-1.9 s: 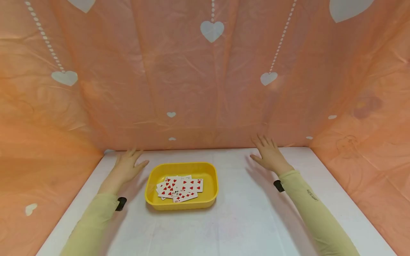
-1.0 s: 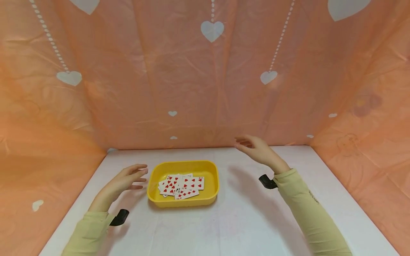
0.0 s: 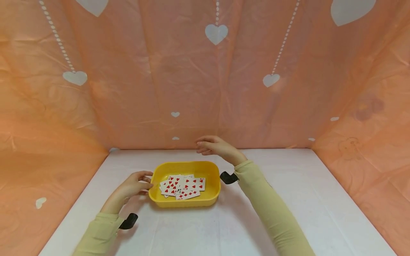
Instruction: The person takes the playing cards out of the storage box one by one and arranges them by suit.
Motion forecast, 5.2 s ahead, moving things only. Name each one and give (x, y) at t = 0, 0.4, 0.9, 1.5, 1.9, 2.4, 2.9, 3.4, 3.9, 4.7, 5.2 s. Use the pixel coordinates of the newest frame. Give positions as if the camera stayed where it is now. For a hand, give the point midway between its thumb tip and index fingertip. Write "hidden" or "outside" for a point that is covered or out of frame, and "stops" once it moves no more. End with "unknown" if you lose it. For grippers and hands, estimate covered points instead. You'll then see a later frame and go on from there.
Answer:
six of hearts playing card: (194, 184) (194, 184) (194, 184) (194, 185) (189, 186) (190, 188) (200, 174) (218, 162) (233, 163) (230, 173) (232, 172)
right hand: (194, 144) (188, 157) (191, 167) (192, 173) (192, 177) (193, 178) (205, 169) (224, 161) (238, 163) (234, 175) (237, 175)

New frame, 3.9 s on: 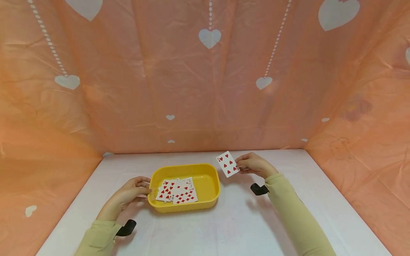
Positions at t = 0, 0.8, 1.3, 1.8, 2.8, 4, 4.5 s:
six of hearts playing card: (228, 164) (226, 175) stops
right hand: (233, 165) (230, 177) (232, 176) (231, 164) (183, 164) (166, 183) (169, 187)

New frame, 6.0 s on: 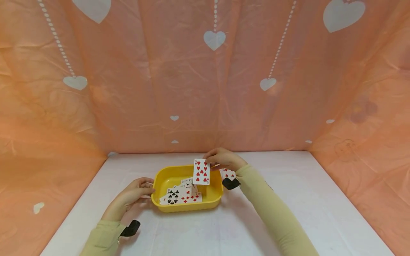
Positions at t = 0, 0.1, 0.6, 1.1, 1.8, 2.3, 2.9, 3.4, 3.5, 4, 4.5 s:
nine of hearts playing card: (202, 171) (210, 169) (232, 176) (239, 193) (235, 196) stops
right hand: (202, 161) (210, 159) (235, 167) (238, 183) (237, 185) (237, 185) (238, 183) (232, 165) (226, 159) (198, 151) (181, 167)

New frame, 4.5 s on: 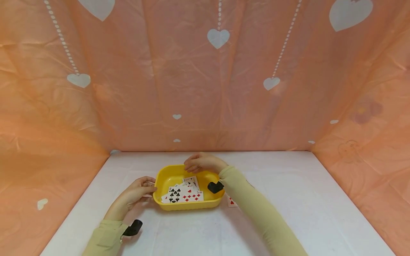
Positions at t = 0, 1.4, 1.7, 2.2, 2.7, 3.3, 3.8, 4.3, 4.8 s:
ten of clubs playing card: (174, 195) (178, 192) (179, 190) (187, 176) (210, 163) (236, 160) (248, 167) (249, 175) (249, 175)
right hand: (183, 166) (178, 184) (180, 182) (189, 169) (214, 158) (243, 163) (253, 174) (254, 179) (254, 180)

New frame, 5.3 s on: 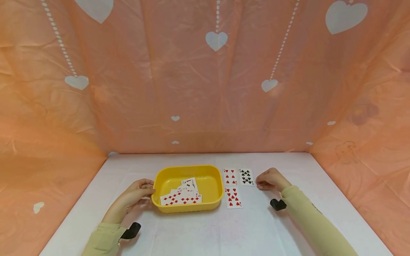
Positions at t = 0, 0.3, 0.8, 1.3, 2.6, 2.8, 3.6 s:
right hand: (254, 181) (253, 173) (233, 153) (204, 152) (184, 189) (183, 194) (188, 189)

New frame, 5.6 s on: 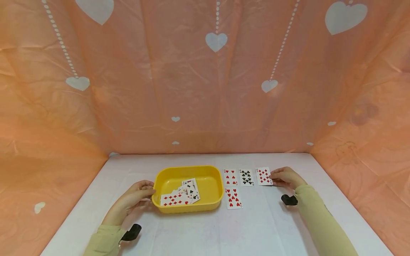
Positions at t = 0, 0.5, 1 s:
right hand: (266, 177) (267, 178) (265, 165)

